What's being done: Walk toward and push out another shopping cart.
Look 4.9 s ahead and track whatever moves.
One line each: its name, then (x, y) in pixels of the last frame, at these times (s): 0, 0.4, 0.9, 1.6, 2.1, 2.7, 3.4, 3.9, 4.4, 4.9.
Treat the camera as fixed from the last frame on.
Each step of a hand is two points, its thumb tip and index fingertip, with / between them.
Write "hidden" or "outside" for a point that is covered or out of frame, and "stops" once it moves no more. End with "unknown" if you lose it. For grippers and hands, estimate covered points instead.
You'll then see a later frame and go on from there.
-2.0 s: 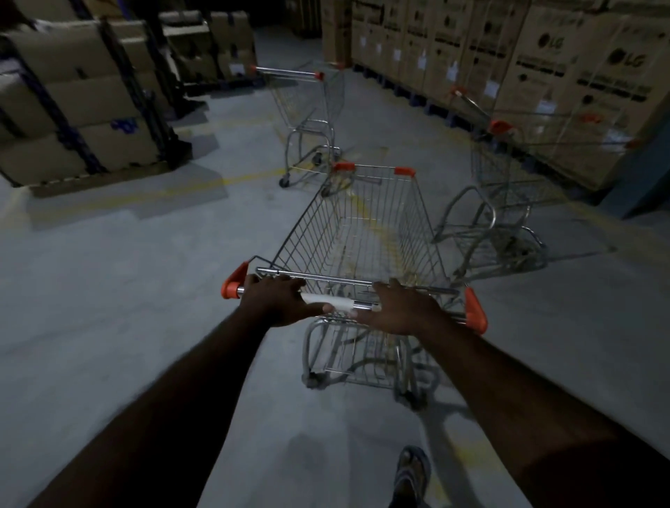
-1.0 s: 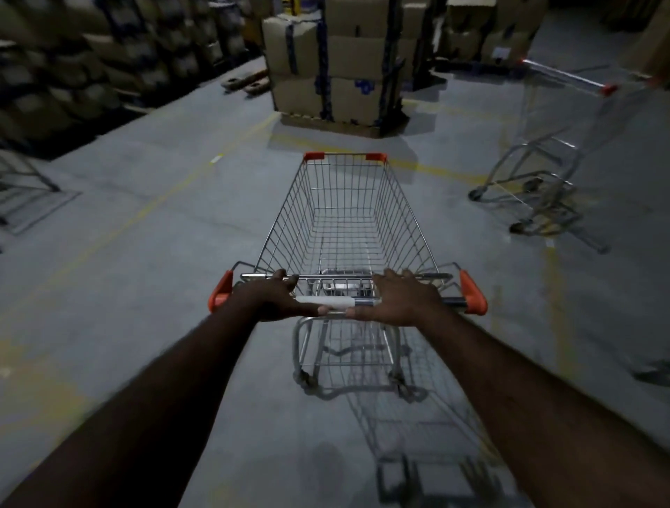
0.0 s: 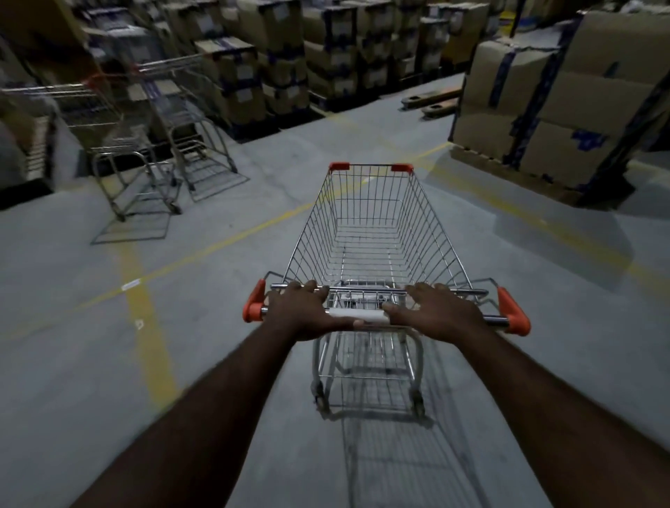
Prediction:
wire shopping cart with white handle label: (371, 270) (339, 202) (320, 154) (279, 111) (264, 92) (244, 69) (231, 62) (235, 50) (235, 43) (235, 35)
left hand: (361, 325)/(327, 284) (334, 236)/(303, 219) (319, 185)/(289, 182) (275, 135)/(257, 136) (256, 106)/(244, 110) (238, 80)/(230, 85) (234, 63)/(225, 69) (243, 52)/(231, 62) (241, 53)/(235, 57) (235, 49)/(228, 48)
right hand: (385, 305)/(404, 284) (350, 219)/(362, 214) (334, 168)/(336, 171) (288, 123)/(295, 130) (268, 105)/(277, 107) (246, 75)/(257, 82) (240, 57)/(250, 66) (248, 51)/(255, 59) (248, 46)/(253, 49) (240, 48)/(242, 47)

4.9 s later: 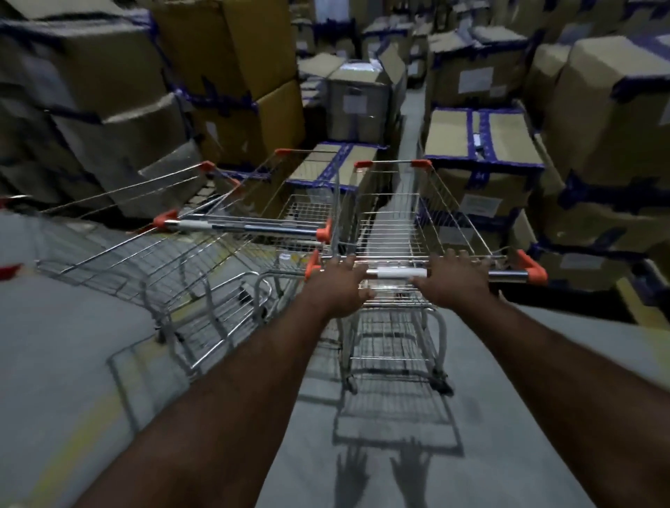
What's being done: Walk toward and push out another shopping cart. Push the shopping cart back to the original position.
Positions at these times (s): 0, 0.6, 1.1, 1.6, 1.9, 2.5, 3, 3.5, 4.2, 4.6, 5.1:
wire shopping cart with white handle label: (398, 257) (337, 467) hidden hidden hidden hidden hidden hidden hidden hidden hidden
left hand: (374, 289)/(367, 264) outside unknown
right hand: (407, 276)/(431, 257) outside unknown

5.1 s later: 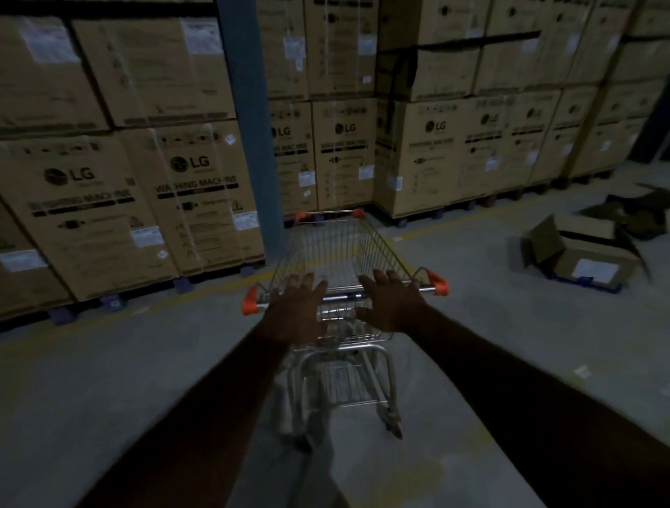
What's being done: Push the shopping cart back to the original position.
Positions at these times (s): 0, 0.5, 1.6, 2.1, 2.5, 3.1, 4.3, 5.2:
wire shopping cart with two red front corners: (338, 293) (348, 293) (461, 338) (556, 405) outside outside hidden hidden
left hand: (333, 323)/(324, 277) (314, 322)/(311, 271) (367, 337)/(381, 289) (434, 375)/(459, 323) (510, 455)/(561, 400) outside unknown
right hand: (351, 309)/(361, 272) (342, 294)/(355, 282) (411, 341)/(448, 325) (480, 391)/(546, 399) (584, 506)/outside outside unknown

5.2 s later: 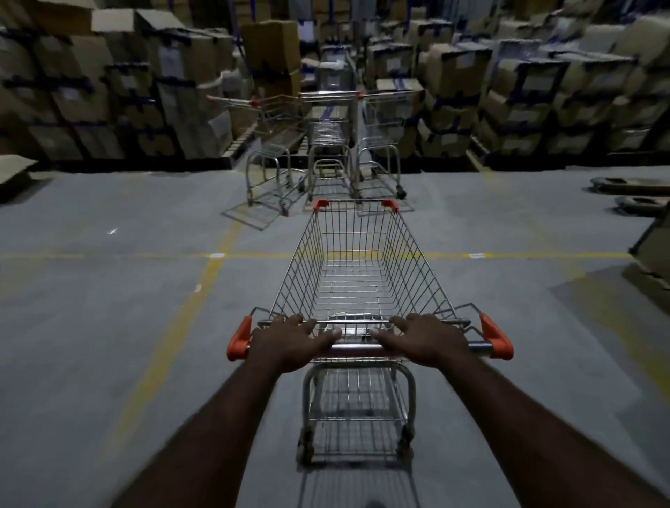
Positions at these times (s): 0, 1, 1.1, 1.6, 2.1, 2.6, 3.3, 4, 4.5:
wire shopping cart with two red front corners: (356, 306) (418, 180) (422, 174) (459, 154) (479, 136) (484, 122) (492, 103) (479, 92) (470, 89)
left hand: (337, 332)/(315, 314) (406, 175)/(394, 184) (410, 167)/(399, 178) (447, 145)/(434, 158) (476, 131)/(460, 139) (487, 118)/(473, 123) (495, 103)/(478, 109) (485, 94)/(467, 100) (478, 90)/(461, 96)
right hand: (371, 330)/(391, 315) (423, 179)/(438, 190) (427, 172)/(441, 184) (461, 152)/(473, 161) (488, 134)/(496, 143) (498, 119)/(503, 129) (502, 102)/(504, 109) (488, 93)/(487, 99) (481, 88)/(479, 95)

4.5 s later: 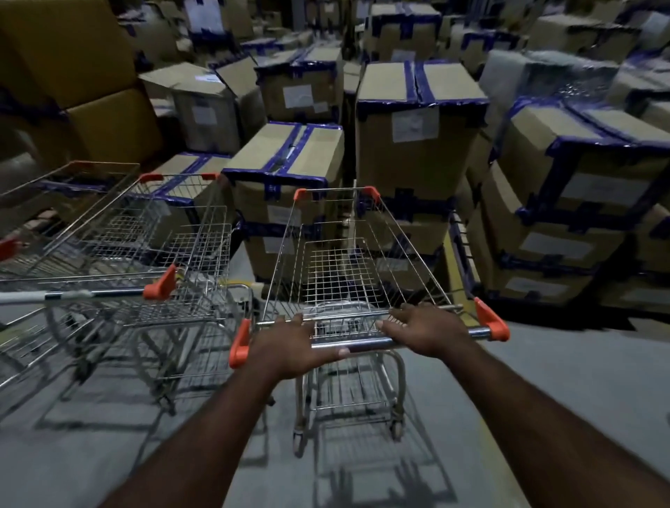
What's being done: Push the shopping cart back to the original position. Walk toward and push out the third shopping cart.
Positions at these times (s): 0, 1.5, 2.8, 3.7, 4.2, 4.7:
wire shopping cart with two red front corners: (343, 304) (451, 349) hidden hidden hidden hidden
left hand: (348, 352)/(313, 318) (262, 447)/(198, 375) unknown
right hand: (378, 321)/(390, 309) (251, 431)/(229, 346) unknown

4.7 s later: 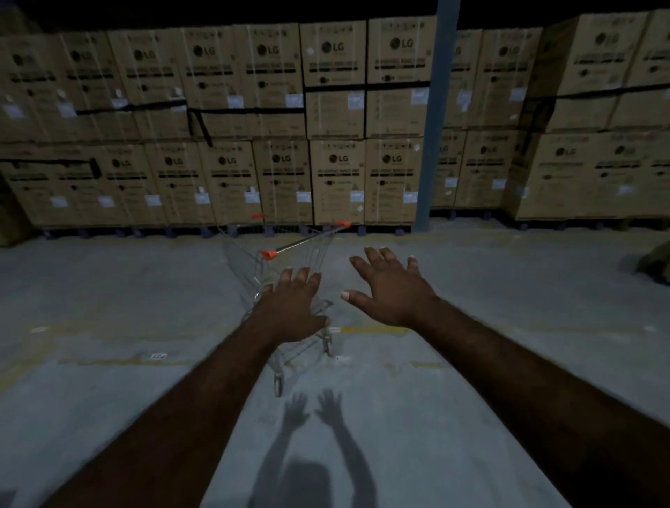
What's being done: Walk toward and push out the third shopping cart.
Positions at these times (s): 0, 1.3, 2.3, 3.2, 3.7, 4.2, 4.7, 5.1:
wire shopping cart with one red front corner: (281, 274) (282, 270) (310, 258) (382, 277) (428, 297) (485, 319) (548, 348) (581, 381)
left hand: (330, 316)/(317, 267) (296, 252)/(294, 235) (287, 239)/(292, 233) (324, 241)/(332, 248) (363, 252)/(375, 255) (408, 252)/(428, 262) (467, 267)/(488, 277) (497, 276)/(523, 292)
right hand: (342, 289)/(353, 252) (302, 234)/(306, 225) (302, 234)/(314, 241) (327, 237)/(356, 250) (368, 254)/(398, 267) (415, 267)/(446, 282) (467, 273)/(504, 304) (494, 291)/(527, 322)

